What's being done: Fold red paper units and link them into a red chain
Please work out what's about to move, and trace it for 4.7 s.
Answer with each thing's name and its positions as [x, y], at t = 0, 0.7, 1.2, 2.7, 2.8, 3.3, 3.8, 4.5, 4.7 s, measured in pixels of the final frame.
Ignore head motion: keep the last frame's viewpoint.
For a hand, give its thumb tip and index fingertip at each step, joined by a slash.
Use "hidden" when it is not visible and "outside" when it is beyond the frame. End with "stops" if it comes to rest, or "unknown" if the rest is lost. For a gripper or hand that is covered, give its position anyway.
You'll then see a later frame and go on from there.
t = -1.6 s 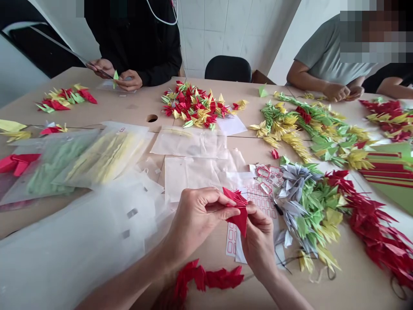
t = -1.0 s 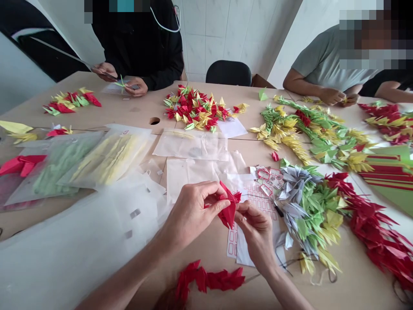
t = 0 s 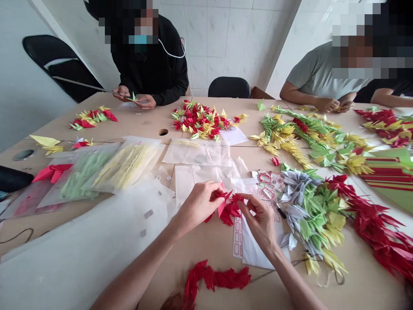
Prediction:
red folded paper unit: [224, 201] [241, 207] [237, 196] [246, 207] [246, 206] [245, 205] [248, 206] [246, 205] [244, 205]
left hand: [222, 198]/[226, 201] [247, 215]/[244, 214] [236, 195]/[238, 196] [249, 207]/[247, 203] [248, 206]/[248, 202] [247, 207]/[248, 201] [249, 206]/[252, 203] [249, 205]/[247, 205] [246, 203]/[246, 206]
right hand: [240, 202]/[235, 198] [261, 198]/[251, 188] [252, 214]/[245, 206] [250, 211]/[250, 206] [249, 211]/[250, 205] [249, 211]/[251, 206] [251, 211]/[253, 208] [249, 211]/[252, 208] [247, 213]/[249, 211]

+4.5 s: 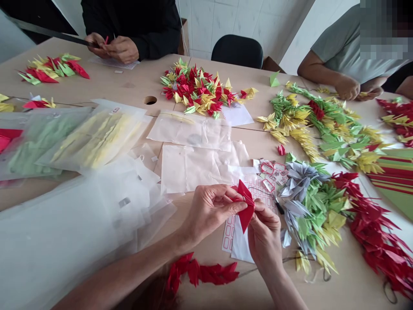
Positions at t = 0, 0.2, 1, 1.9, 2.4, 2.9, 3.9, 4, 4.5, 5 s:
red folded paper unit: [245, 205] [243, 205] [219, 190] [215, 190] [219, 192] [220, 191] [217, 190] [217, 191] [216, 190] [218, 185]
left hand: [250, 207]/[247, 207] [247, 205]/[245, 208] [220, 189]/[219, 194] [214, 194]/[215, 198] [219, 199]/[214, 202] [216, 187]/[222, 181] [221, 196]/[221, 175] [221, 199]/[221, 177] [220, 199]/[219, 179] [220, 198]/[222, 170]
right hand: [247, 212]/[251, 207] [245, 214]/[247, 211] [255, 199]/[254, 196] [223, 193]/[222, 190] [229, 193]/[223, 192] [230, 186]/[228, 188] [223, 188]/[223, 193] [221, 190]/[221, 195] [218, 189]/[219, 193] [219, 198]/[218, 190]

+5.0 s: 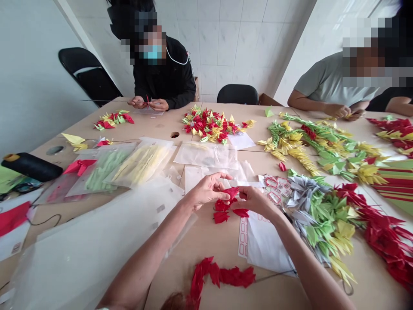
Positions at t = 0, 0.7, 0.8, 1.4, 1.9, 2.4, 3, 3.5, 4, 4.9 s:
red folded paper unit: [231, 193] [243, 202] [243, 202] [245, 202] [244, 201] [248, 196] [247, 202] [244, 195] [241, 195] [240, 198]
red folded paper unit: [222, 206] [225, 206] [224, 206] [234, 199] [232, 194] [232, 197] [237, 199] [238, 196] [233, 195] [235, 198]
left hand: [233, 199]/[233, 180] [235, 212]/[228, 209] [234, 214]/[226, 212] [229, 199]/[229, 202] [231, 195]/[227, 193] [239, 195]/[230, 192] [240, 199]/[232, 195] [243, 203]/[235, 195] [244, 196]/[243, 196] [243, 200]/[247, 193]
right hand: [232, 204]/[231, 199] [250, 199]/[247, 201] [250, 199]/[248, 202] [250, 201]/[248, 202] [253, 199]/[249, 199] [257, 196]/[251, 195] [255, 202]/[251, 200] [250, 193]/[247, 199] [248, 195]/[248, 203] [248, 192]/[244, 195]

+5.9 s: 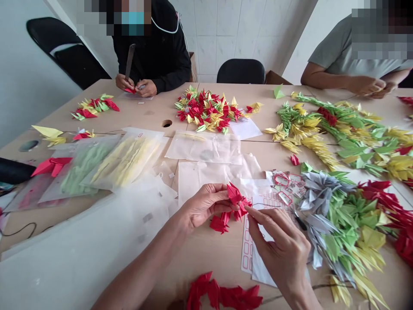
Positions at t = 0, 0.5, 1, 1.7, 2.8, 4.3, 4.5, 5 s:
red folded paper unit: [242, 207] [242, 207] [243, 207] [243, 207] [244, 208] [248, 205] [249, 206] [256, 221]
red folded paper unit: [235, 196] [235, 197] [236, 197] [236, 196] [239, 197] [243, 198] [243, 199] [248, 210]
left hand: [238, 194]/[239, 196] [238, 195]/[240, 199] [239, 197]/[239, 201] [241, 198]/[241, 200] [246, 196]/[242, 197] [251, 200]/[247, 198] [254, 205]/[249, 201] [256, 219]/[261, 210]
right hand: [254, 219]/[245, 211] [254, 220]/[243, 212] [253, 221]/[242, 208] [255, 225]/[244, 208] [253, 221]/[244, 205] [260, 214]/[251, 208] [258, 213]/[253, 211] [258, 217]/[257, 212]

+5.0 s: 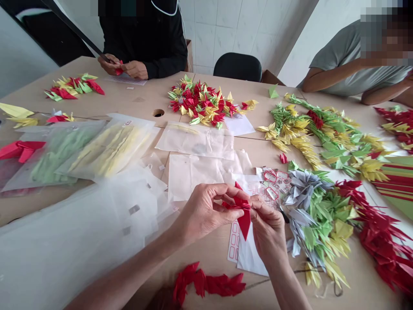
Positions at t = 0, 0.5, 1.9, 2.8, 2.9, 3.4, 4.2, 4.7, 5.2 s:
left hand: [244, 212]/[249, 203] [245, 216]/[253, 204] [248, 222]/[253, 203] [247, 222]/[247, 212] stops
right hand: [246, 210]/[246, 205] [246, 213]/[245, 210] [246, 214]/[243, 209] [246, 215]/[245, 212] stops

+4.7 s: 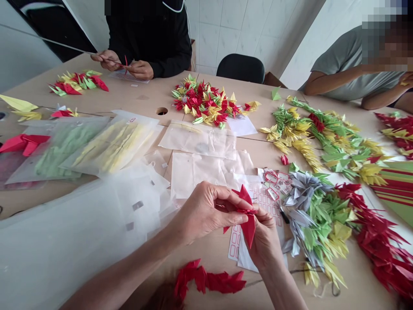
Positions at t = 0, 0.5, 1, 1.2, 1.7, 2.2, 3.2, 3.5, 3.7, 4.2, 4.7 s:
red folded paper unit: [248, 219] [247, 218] [247, 218] [247, 217] [246, 217] [247, 218] [244, 213] [242, 213] [243, 214] [246, 217] [246, 218]
right hand: [248, 215]/[247, 212] [247, 214]/[246, 212] [248, 215]/[253, 205] [248, 213]/[252, 205] [246, 213]/[248, 209] [247, 215]/[250, 211] [245, 212]/[244, 210] [242, 216]/[245, 208] [244, 211]/[246, 209] stops

